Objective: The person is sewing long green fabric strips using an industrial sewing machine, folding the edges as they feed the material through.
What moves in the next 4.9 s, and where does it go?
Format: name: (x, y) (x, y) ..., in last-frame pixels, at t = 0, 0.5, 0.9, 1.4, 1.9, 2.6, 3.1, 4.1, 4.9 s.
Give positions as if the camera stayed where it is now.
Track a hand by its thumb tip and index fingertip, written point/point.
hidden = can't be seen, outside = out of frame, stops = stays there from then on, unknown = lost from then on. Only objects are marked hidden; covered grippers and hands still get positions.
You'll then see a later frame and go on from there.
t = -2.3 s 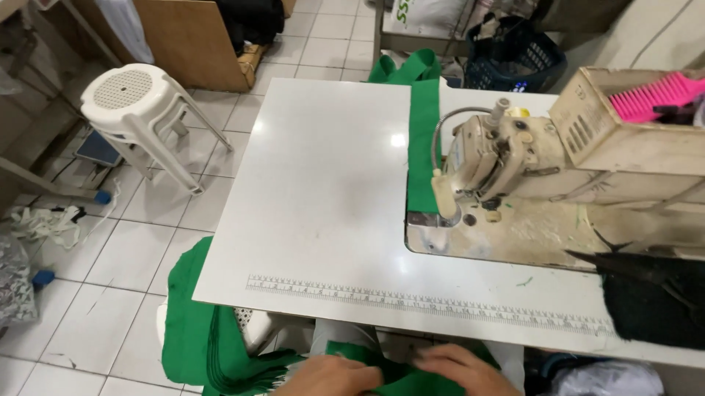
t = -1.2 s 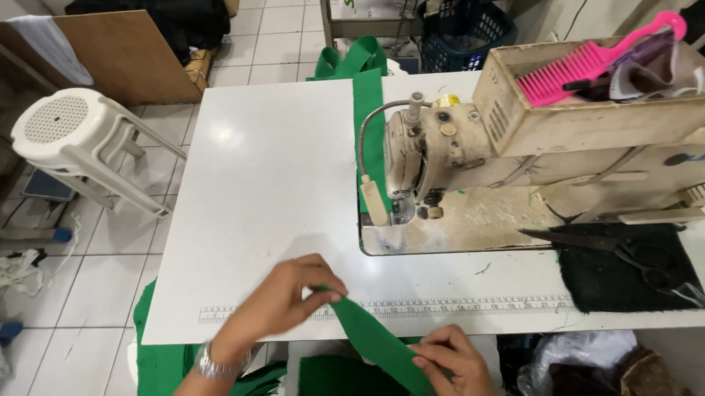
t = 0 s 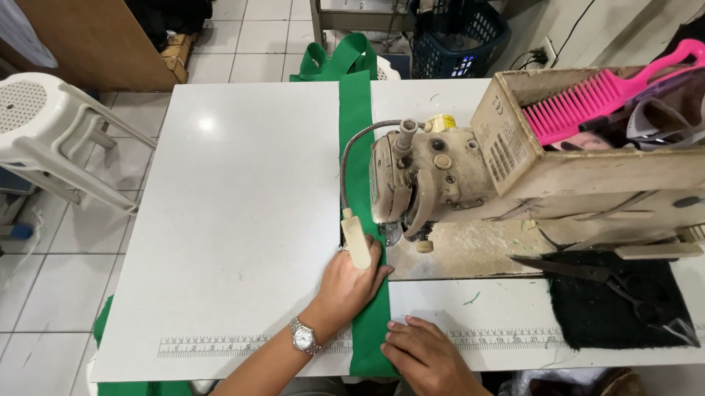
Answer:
green fabric strip: (371, 319) (373, 297) (376, 294) (362, 287) (368, 301) (371, 263) (370, 275) (368, 262) (374, 281)
left hand: (390, 264)/(379, 247) (364, 222)/(369, 204) (364, 189)/(366, 167) (394, 374)/(378, 376) outside/(396, 382) (391, 294)/(386, 267) (407, 357)/(405, 347) (401, 328)/(391, 289) (364, 243)/(367, 226)
right hand: (393, 357)/(383, 349) (389, 300)/(380, 293) (386, 258)/(378, 256) (398, 259)/(383, 239) (397, 373)/(383, 353) (384, 287)/(389, 288) (390, 261)/(380, 248) (389, 335)/(394, 330) (388, 258)/(383, 253)

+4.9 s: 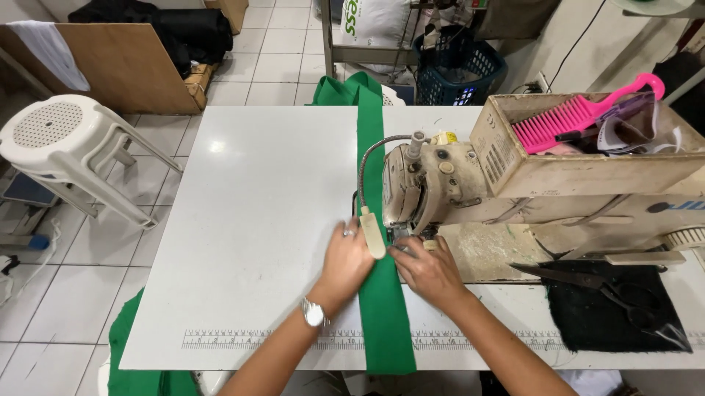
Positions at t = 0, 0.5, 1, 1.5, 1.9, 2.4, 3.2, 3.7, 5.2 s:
green fabric strip: (382, 280) (374, 267) (377, 265) (380, 260) (375, 264) (365, 239) (372, 236) (376, 219) (380, 243)
left hand: (374, 246)/(376, 230) (384, 333)/(387, 347) (406, 331)/(403, 295) (397, 281)/(386, 263) (405, 318)/(398, 312) (375, 332)/(382, 342) (404, 349)/(386, 302) (396, 286)/(388, 257) (407, 307)/(397, 282)
right hand: (396, 259)/(391, 255) (395, 296)/(380, 284) (400, 334)/(398, 322) (393, 282)/(394, 277) (403, 266)/(387, 248) (387, 308)/(375, 297) (379, 337)/(383, 319) (397, 275)/(392, 268) (400, 309)/(403, 309)

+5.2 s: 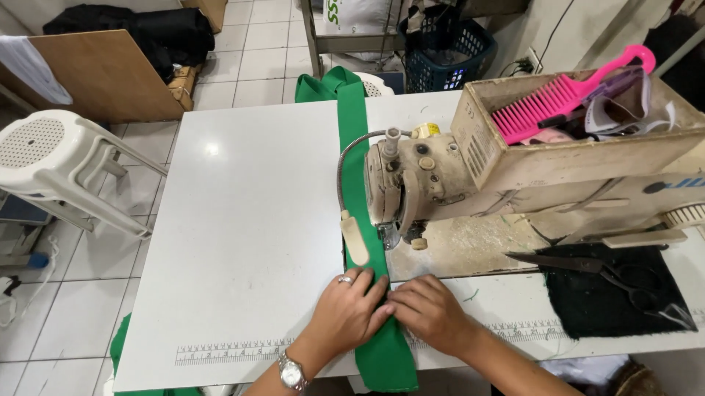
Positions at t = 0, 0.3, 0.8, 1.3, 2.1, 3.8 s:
green fabric strip: (369, 240) (360, 203) (359, 195) (356, 191) (356, 173) (368, 184)
left hand: (396, 305)/(386, 280) (387, 277)/(377, 260) (388, 299)/(390, 301) (391, 307)/(394, 300) (373, 264)/(367, 249) outside
right hand: (389, 308)/(393, 307) (385, 276)/(384, 272) (390, 263)/(378, 249) (390, 295)/(389, 292) (383, 263)/(379, 258) (348, 359)/(333, 359)

